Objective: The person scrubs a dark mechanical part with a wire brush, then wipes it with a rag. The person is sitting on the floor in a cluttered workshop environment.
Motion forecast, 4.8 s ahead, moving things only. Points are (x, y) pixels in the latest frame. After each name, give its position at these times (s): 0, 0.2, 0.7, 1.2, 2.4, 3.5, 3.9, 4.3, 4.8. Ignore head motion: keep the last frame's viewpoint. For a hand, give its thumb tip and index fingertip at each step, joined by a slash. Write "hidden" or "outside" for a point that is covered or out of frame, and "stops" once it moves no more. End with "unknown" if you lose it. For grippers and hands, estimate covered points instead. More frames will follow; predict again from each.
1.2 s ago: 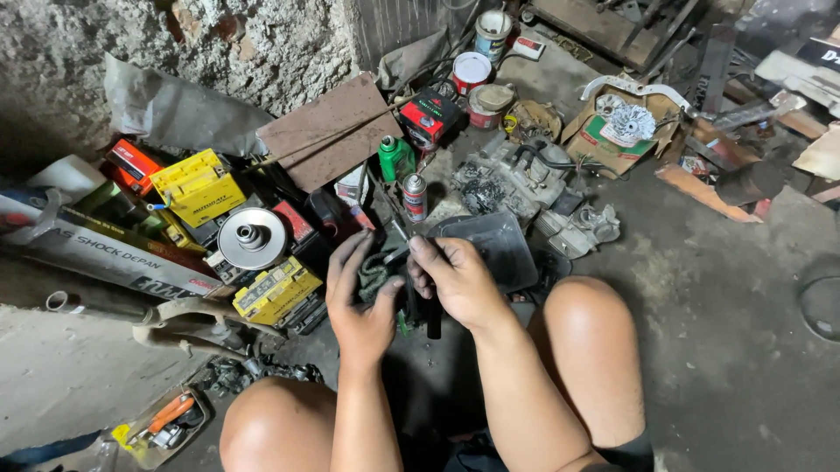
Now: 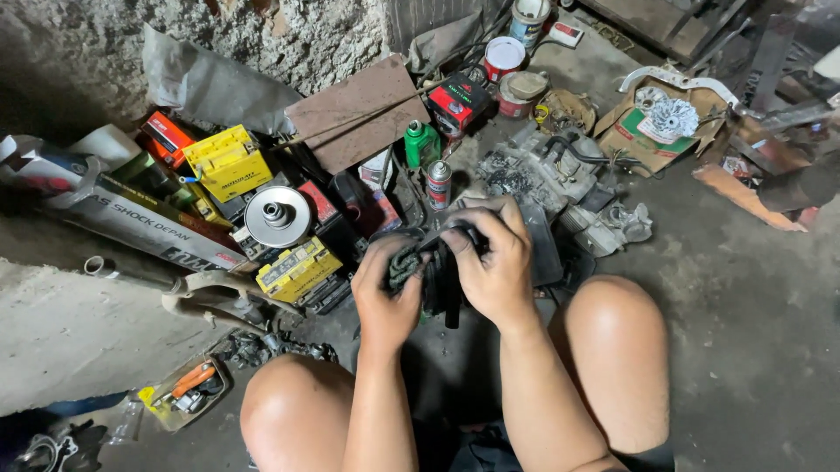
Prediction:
curved dark chain guide part: (440, 237) (446, 226) (446, 223) (452, 223) (460, 235) (463, 235) (514, 226) (560, 221) (563, 221)
dark green rag: (403, 264) (400, 266) (409, 265) (409, 272) (426, 315) (436, 248) (482, 223) (520, 204) (469, 195)
left hand: (426, 253)/(416, 243) (425, 251)/(408, 237) (378, 258)/(398, 227) (361, 257)/(393, 237) (426, 269)/(427, 266) (430, 234)/(418, 216) (488, 212)/(469, 192) (526, 191)/(511, 168) (469, 179)/(455, 161)
right hand: (441, 226)/(444, 223) (483, 208)/(477, 209) (481, 201)/(468, 217) (477, 199)/(464, 214) (490, 202)/(476, 208) (493, 196)/(478, 211) (538, 191)/(523, 208) (596, 198)/(576, 207) (597, 196)/(570, 206)

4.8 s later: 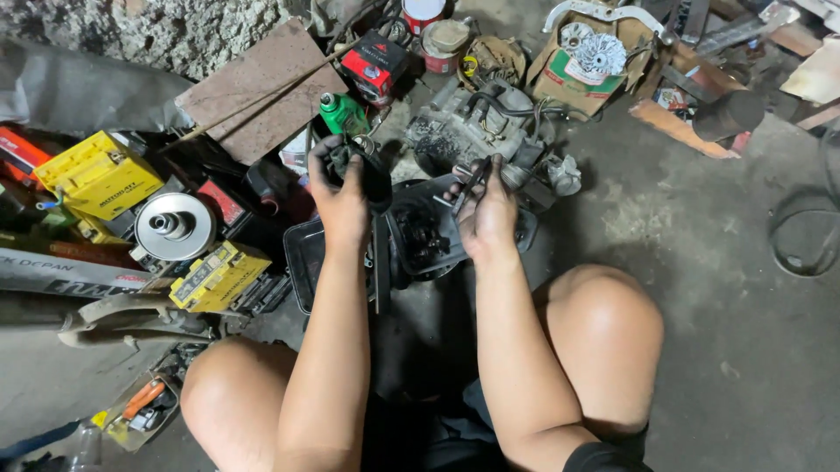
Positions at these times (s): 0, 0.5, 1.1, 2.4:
curved dark chain guide part: (470, 186) (459, 193) (454, 202) (392, 212)
dark green rag: (360, 173) (369, 216) hidden hidden
left hand: (356, 155)/(336, 137) (386, 219)/(357, 203) (398, 255)/(359, 209) (345, 229)/(369, 238)
right hand: (500, 154)/(476, 169) (489, 161)/(464, 179) (481, 165)/(458, 182) (428, 166)/(423, 193)

